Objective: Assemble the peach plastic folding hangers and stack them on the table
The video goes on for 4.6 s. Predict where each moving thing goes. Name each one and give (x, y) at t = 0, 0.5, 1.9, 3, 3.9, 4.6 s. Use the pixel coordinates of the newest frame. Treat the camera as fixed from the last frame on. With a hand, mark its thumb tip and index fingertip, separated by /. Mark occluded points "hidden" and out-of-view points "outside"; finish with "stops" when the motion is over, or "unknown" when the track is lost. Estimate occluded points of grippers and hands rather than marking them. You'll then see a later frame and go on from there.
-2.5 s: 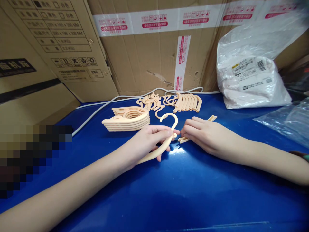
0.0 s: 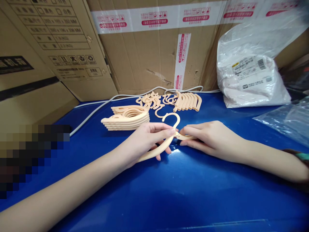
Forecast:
peach plastic hanger arm: (196, 135) (196, 134) (199, 137) (202, 140) (202, 140) (197, 138)
left hand: (179, 132)/(179, 137) (178, 134)/(179, 137) (180, 135)/(176, 139) (186, 138)/(178, 141) (181, 137)/(179, 141) (177, 140)/(177, 142)
right hand: (183, 143)/(187, 142) (183, 142)/(186, 141) (184, 146)/(181, 143) (183, 146)/(190, 152) (183, 145)/(184, 149) (184, 148)/(181, 142)

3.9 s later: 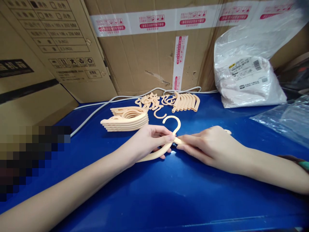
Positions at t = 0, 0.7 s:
peach hanger hook with one arm attached: (167, 146) (170, 141)
right hand: (181, 145)/(182, 149) (182, 148)/(179, 142)

